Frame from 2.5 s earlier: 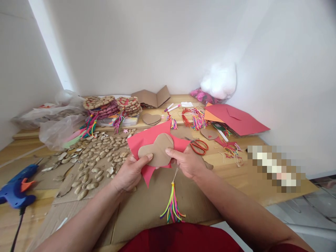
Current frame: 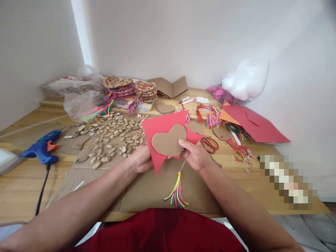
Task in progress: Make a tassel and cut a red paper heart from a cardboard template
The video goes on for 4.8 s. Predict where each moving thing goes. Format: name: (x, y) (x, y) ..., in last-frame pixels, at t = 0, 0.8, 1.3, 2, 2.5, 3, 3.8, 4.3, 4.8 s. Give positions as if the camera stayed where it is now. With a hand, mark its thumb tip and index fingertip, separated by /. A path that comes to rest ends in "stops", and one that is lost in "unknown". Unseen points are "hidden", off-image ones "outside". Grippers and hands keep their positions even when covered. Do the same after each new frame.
cardboard heart template: (170, 141) (171, 139) (169, 140) (169, 141) (168, 140) (158, 128) (169, 140) (171, 146) (174, 146)
red paper piece: (166, 135) (167, 133) (166, 133) (167, 133) (165, 133) (154, 121) (169, 129) (172, 137) (174, 137)
left hand: (166, 139)/(170, 138) (149, 128)/(169, 129) (167, 145)/(169, 137) (167, 146)/(168, 137) (165, 144)/(166, 136) (156, 134)/(156, 125) (170, 145)/(167, 131) (172, 150)/(173, 142) (156, 134)/(171, 135)
right hand: (179, 140)/(174, 139) (179, 139)/(178, 140) (177, 140)/(175, 140) (180, 137)/(179, 138) (190, 131)/(182, 137) (200, 132)/(198, 132) (179, 134)/(180, 137) unknown

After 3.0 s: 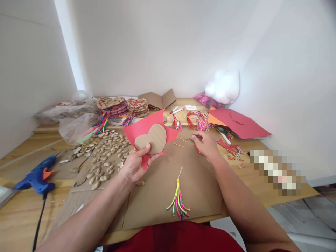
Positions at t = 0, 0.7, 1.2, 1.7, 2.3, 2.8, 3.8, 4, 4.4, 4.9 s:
cardboard heart template: (152, 140) (163, 150) (166, 154) (169, 154) (167, 156) (164, 158) (163, 157) (162, 154) (159, 150) (148, 140)
red paper piece: (148, 134) (162, 140) (165, 146) (168, 146) (167, 145) (163, 147) (162, 148) (160, 145) (156, 142) (145, 132)
left hand: (151, 146)/(150, 137) (164, 154)/(160, 141) (167, 158)/(167, 151) (151, 145)/(165, 144) (157, 148)/(169, 151) (164, 152)/(167, 148) (165, 154)/(167, 150) (162, 152)/(164, 147) (157, 148)/(158, 142) (148, 140)/(149, 134)
right hand: (191, 137)/(190, 138) (171, 143)/(172, 145) unknown

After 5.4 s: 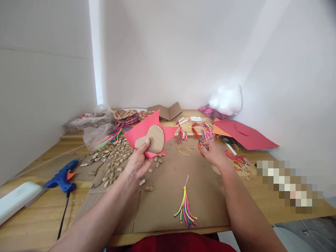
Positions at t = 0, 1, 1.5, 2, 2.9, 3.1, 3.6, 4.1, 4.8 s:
cardboard heart template: (152, 139) (159, 144) (157, 144) (160, 147) (159, 146) (159, 147) (159, 147) stops
red paper piece: (149, 132) (155, 138) (154, 138) (156, 141) (154, 140) (154, 141) (155, 141) stops
red-handled scissors: (201, 146) (176, 163) (179, 160) (176, 161) stops
left hand: (150, 141)/(149, 134) (156, 146)/(157, 142) (155, 145)/(156, 141) (159, 149)/(160, 145) (157, 147)/(158, 142) (156, 148)/(158, 143) (156, 148)/(156, 143) (157, 149)/(157, 145) (160, 149)/(159, 145)
right hand: (203, 145)/(203, 144) (171, 163)/(173, 172) (173, 160)/(174, 169) (170, 162)/(169, 170) (169, 165)/(168, 173) (170, 163)/(169, 171) (170, 165)/(171, 172) (170, 163)/(168, 171) (171, 162)/(173, 171)

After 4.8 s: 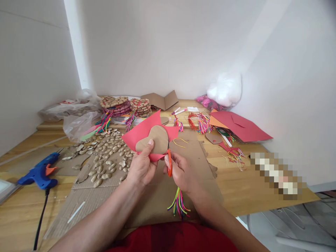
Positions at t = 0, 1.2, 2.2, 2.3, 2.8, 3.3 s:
cardboard heart template: (154, 141) (156, 141) (156, 145) (157, 145) stops
red-handled scissors: (170, 158) (173, 157) (176, 158) (176, 158) (176, 161) (177, 162)
right hand: (166, 156)/(167, 165) (170, 153)/(171, 164) (172, 155)/(174, 166) (172, 156)/(173, 167) (172, 159)/(175, 170) (174, 157)/(177, 172)

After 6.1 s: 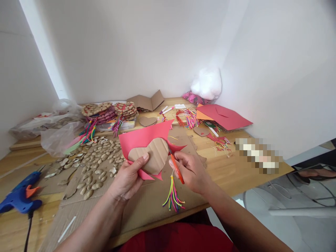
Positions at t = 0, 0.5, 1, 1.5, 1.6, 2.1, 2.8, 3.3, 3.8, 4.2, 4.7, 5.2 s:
cardboard heart template: (151, 156) (152, 157) (152, 158) (153, 162) (153, 162) (154, 162) (153, 165) (153, 166) (153, 168) (153, 168) stops
red paper piece: (148, 144) (149, 145) (150, 145) (151, 148) (151, 148) (152, 148) (153, 150) (153, 151) stops
red-handled scissors: (175, 164) (178, 165) (180, 167) (181, 170) (182, 170) (184, 170) (186, 171) (185, 172) (187, 174) stops
left hand: (151, 155)/(150, 149) (152, 156)/(151, 150) (152, 157)/(151, 152) (153, 162)/(152, 156) (153, 163)/(151, 157) (154, 162)/(153, 156) (152, 163)/(153, 157) (152, 164)/(153, 158) (152, 166)/(153, 158) (152, 166)/(153, 158) (151, 167)/(154, 157) (149, 170)/(153, 161)
right hand: (169, 161)/(177, 171) (173, 162)/(183, 172) (175, 163)/(185, 174) (176, 166)/(188, 176) (176, 166)/(189, 176) (177, 168)/(191, 176) (178, 168)/(192, 176) (177, 170)/(191, 177) (178, 173)/(192, 178) (180, 170)/(196, 177) (180, 172)/(196, 177) (182, 175)/(197, 178)

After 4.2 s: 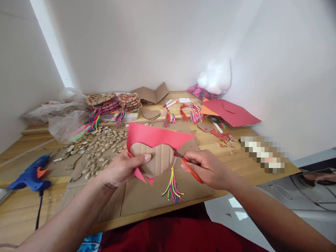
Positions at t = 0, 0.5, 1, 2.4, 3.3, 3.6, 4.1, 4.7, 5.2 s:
cardboard heart template: (154, 159) (153, 159) (153, 161) (153, 166) (153, 169) stops
red paper piece: (155, 142) (155, 143) (155, 143) (157, 147) (156, 149) stops
left hand: (153, 157)/(155, 149) (152, 157)/(155, 148) (150, 160)/(154, 152) (153, 166)/(154, 161) unknown
right hand: (181, 163)/(197, 171) (180, 164)/(197, 170) (182, 168)/(198, 171) (184, 168)/(198, 172) (184, 170)/(201, 168) (182, 171)/(199, 170) (182, 172)/(198, 168) (183, 173)/(189, 175) (183, 172)/(195, 172)

